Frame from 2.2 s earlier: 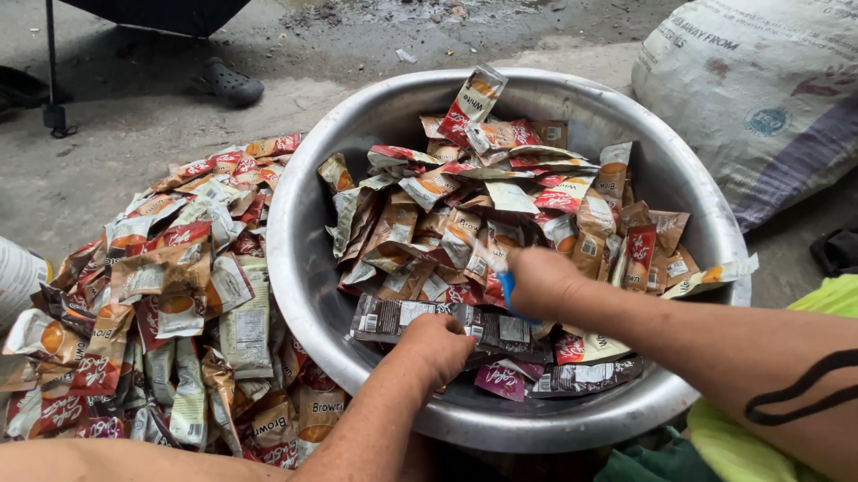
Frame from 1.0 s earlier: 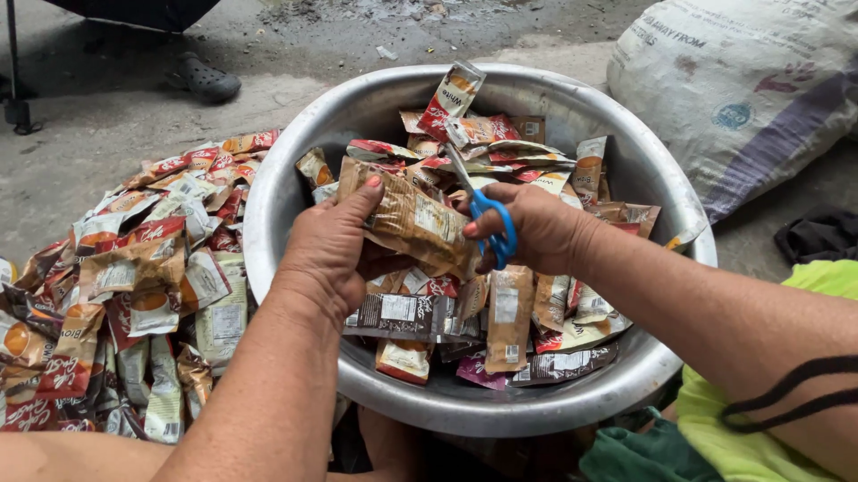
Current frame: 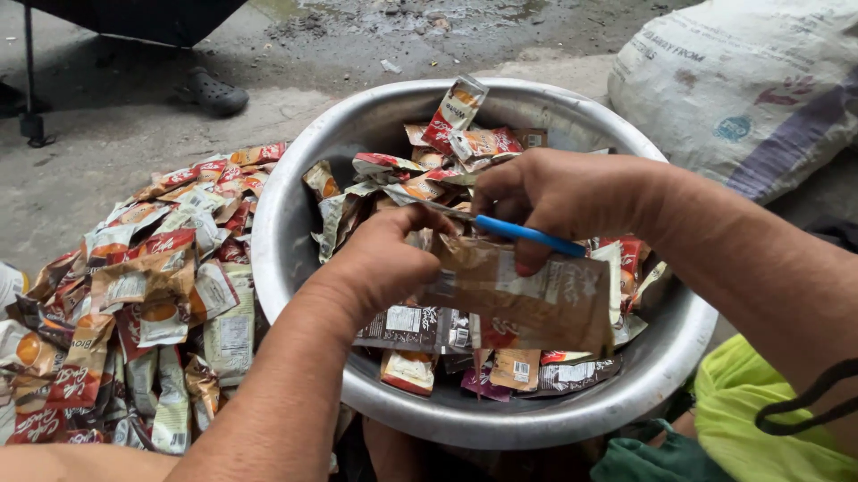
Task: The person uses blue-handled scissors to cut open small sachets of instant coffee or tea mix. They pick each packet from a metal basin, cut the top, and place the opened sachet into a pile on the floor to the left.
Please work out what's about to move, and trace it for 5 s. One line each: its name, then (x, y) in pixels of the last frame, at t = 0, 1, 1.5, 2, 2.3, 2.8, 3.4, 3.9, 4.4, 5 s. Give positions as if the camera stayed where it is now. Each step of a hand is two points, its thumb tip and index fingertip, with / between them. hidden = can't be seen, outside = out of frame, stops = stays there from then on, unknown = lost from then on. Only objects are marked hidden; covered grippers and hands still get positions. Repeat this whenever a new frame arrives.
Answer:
blue-handled scissors: (489, 224) (531, 150) (512, 201) (530, 174) (529, 192) (527, 180) (545, 220) (537, 229) (521, 233) (517, 231)
brown coffee sachet: (516, 295) (412, 284) (425, 261) (417, 258) (426, 267) (429, 260) (391, 254) (392, 258) stops
left hand: (432, 269)/(454, 236) (425, 225)/(420, 213) (435, 206)/(435, 188) (448, 189)/(453, 179) (459, 208)/(463, 184) (448, 197)/(455, 177) (402, 190)/(407, 171) (406, 202)/(412, 182) (414, 209)/(418, 189) (415, 207)/(420, 186)
right hand: (521, 274)/(481, 234) (521, 175)/(516, 158) (494, 200)/(492, 202) (504, 182)/(506, 176) (513, 189)/(508, 190) (512, 187)/(506, 184) (593, 231)/(531, 234) (578, 244)/(524, 243) (552, 254)/(507, 250) (549, 254)/(517, 247)

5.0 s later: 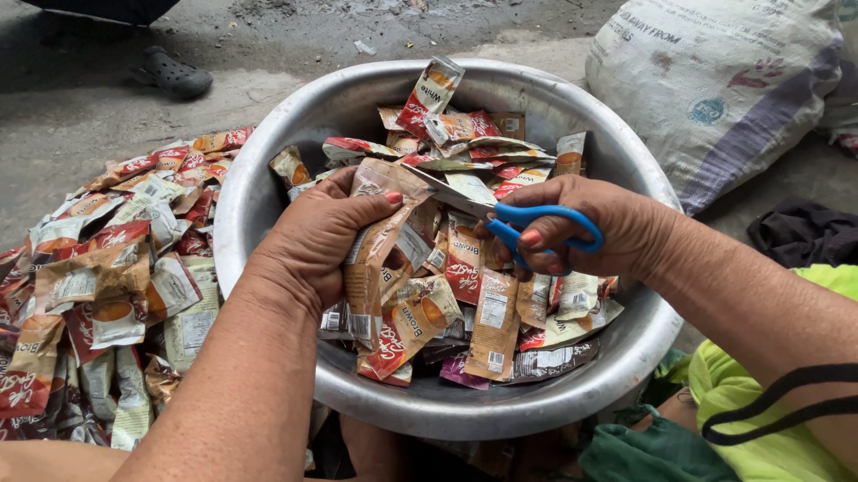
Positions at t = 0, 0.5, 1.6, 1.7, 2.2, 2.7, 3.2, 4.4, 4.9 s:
blue-handled scissors: (499, 217) (495, 223) (493, 233) (492, 234) (490, 226) (482, 230) (479, 230) (463, 250) (465, 250)
brown coffee sachet: (375, 252) (378, 259) (385, 275) (384, 277) (389, 280) (393, 286) (396, 284) (383, 308) (380, 310)
left hand: (395, 193)/(400, 172) (400, 204)/(407, 180) (415, 221)/(421, 201) (415, 223)/(423, 202) (426, 224)/(436, 205) (431, 230)/(440, 208) (434, 239)/(442, 209) (415, 267)/(424, 238) (401, 254)/(408, 241)
right hand: (531, 239)/(498, 234) (522, 249)/(491, 239) (518, 264)/(486, 249) (520, 262)/(488, 249) (523, 238)/(489, 250) (508, 250)/(485, 249) (500, 258)/(484, 252) (476, 282)/(458, 267) (480, 282)/(458, 264)

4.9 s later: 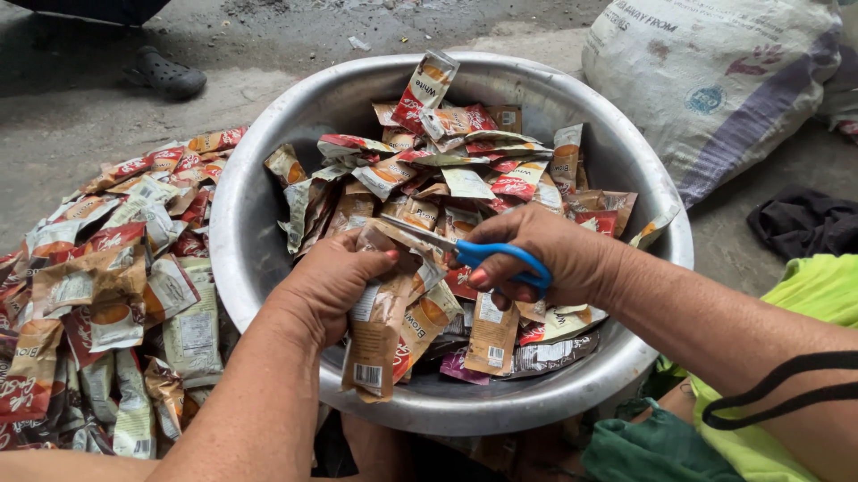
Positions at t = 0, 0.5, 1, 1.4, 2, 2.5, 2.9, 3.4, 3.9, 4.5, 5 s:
blue-handled scissors: (461, 249) (463, 261) (443, 254) (450, 241) (434, 241) (429, 238) (427, 240) (426, 241) (418, 245) (462, 240) (464, 179)
brown coffee sachet: (377, 311) (378, 306) (385, 307) (376, 303) (324, 273) (159, 225) (94, 226) (55, 249) stops
brown and red coffee sachet: (420, 325) (420, 325) (420, 325) (420, 325) (420, 325) (420, 325) (420, 325) (420, 325) (420, 325) (371, 244) (380, 259)
small brown and red coffee sachet: hidden hidden hidden hidden (377, 301) (377, 301) (377, 301) (377, 301) (377, 301) (377, 309) (435, 281)
left hand: (398, 254)/(405, 241) (387, 250)/(391, 234) (400, 250)/(403, 241) (396, 256)/(396, 249) (290, 250)/(296, 242) (88, 249)/(97, 235) (59, 270)/(67, 251) (137, 263)/(113, 240) (360, 203)/(362, 240) (338, 209)/(346, 192) (364, 227)/(361, 243)
right hand: (477, 281)/(455, 263) (467, 287)/(457, 276) (433, 261)/(417, 251) (438, 240)/(432, 246) (423, 241)/(417, 253) (419, 239)/(410, 251) (417, 241)/(409, 255) (417, 240)/(407, 254) (409, 246)/(400, 262) (446, 219)/(442, 232) (445, 201)/(448, 185)

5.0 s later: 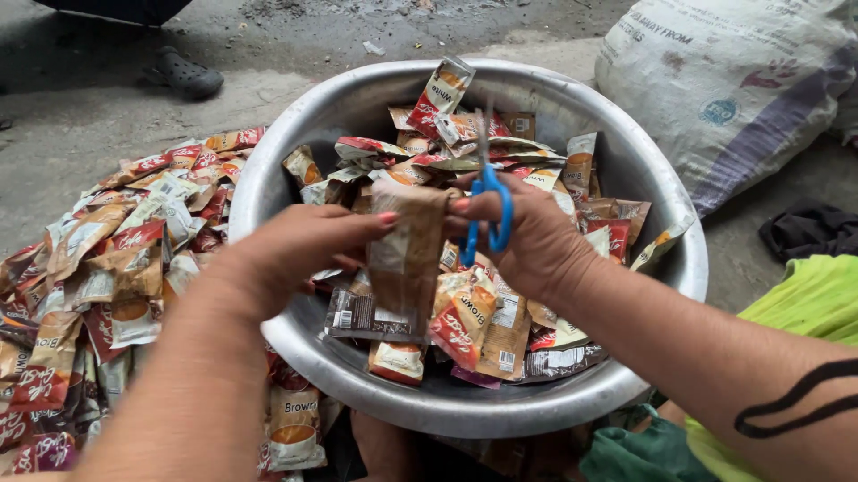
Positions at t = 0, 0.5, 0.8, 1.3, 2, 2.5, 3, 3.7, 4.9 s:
blue-handled scissors: (487, 181) (475, 176) (470, 186) (507, 191) (510, 222) (521, 209) (508, 218) (498, 233) (512, 194)
brown and red coffee sachet: (405, 257) (385, 262) (375, 283) (377, 265) (369, 265) (372, 256) (381, 255) (379, 272) (426, 225)
left hand: (385, 226)/(379, 242) (395, 209)/(397, 195) (394, 210)/(398, 211) (381, 198)/(386, 186) (371, 187)/(377, 181) (393, 184)/(393, 174) (404, 189)/(405, 175) (393, 194)/(390, 186) (398, 228)/(394, 168)
right hand: (467, 202)/(470, 187) (457, 230)/(448, 183) (454, 240)/(441, 194) (550, 214)/(474, 215) (556, 232)/(487, 245) (578, 203)/(499, 229) (556, 220)/(485, 237) (537, 242)/(482, 253) (561, 153)/(487, 218)

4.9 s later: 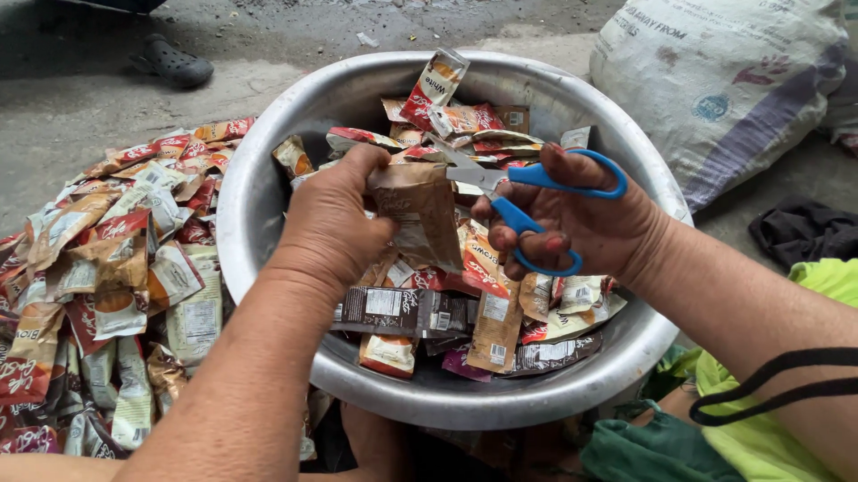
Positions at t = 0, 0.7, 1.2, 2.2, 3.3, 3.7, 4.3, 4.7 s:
blue-handled scissors: (507, 186) (470, 223) (521, 202) (520, 222) (491, 216) (487, 221) stops
brown and red coffee sachet: (418, 217) (422, 255) (366, 302) (357, 273) (373, 267) (371, 266) (364, 266) (361, 265)
left hand: (390, 221)/(387, 159) (368, 231)/(369, 216) (386, 231)/(398, 232) (366, 205)/(361, 194) (386, 204)/(383, 188) (390, 204)/(387, 190) (386, 201)/(383, 184) (387, 200)/(385, 181)
right hand: (556, 145)/(481, 211) (495, 211)/(481, 246) (553, 179)/(505, 222) (578, 206)/(503, 245) (522, 219)/(481, 232) (520, 223)/(484, 236) stops

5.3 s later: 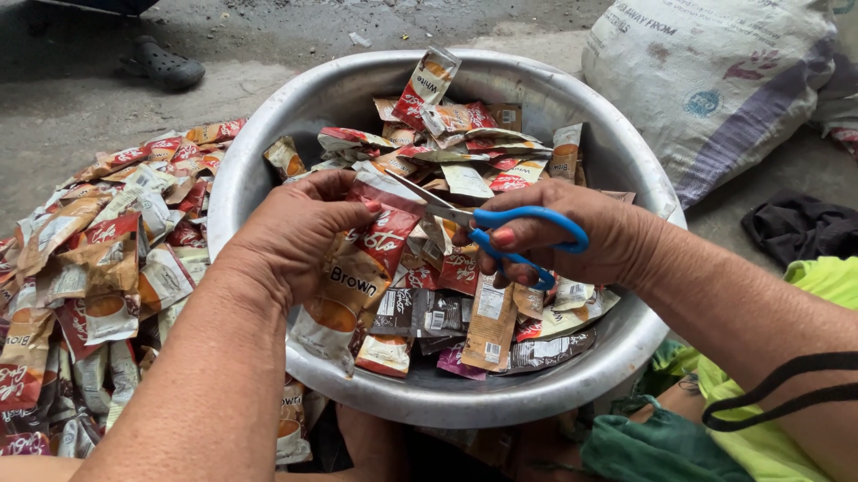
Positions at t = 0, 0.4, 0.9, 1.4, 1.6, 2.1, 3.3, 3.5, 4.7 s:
blue-handled scissors: (479, 224) (474, 245) (470, 246) (469, 240) (469, 233) (464, 239) stops
brown and red coffee sachet: (355, 269) (354, 289) (350, 290) (351, 288) (349, 283) (345, 286) (353, 291) (353, 292) (365, 303)
left hand: (379, 206)/(377, 193) (378, 227)/(375, 207) (386, 228)/(386, 205) (390, 223)/(391, 205) (389, 217)/(394, 201) (393, 225)/(397, 209) (400, 237)/(410, 197) (399, 242)/(413, 200) (405, 247)/(412, 222)
right hand: (501, 232)/(480, 244) (484, 264)/(471, 266) (480, 273)/(480, 272) (481, 272)/(458, 251) (479, 257)/(461, 251) (484, 258)/(470, 267) (470, 256)/(462, 262) (468, 259)/(467, 266) (474, 251)/(463, 260)

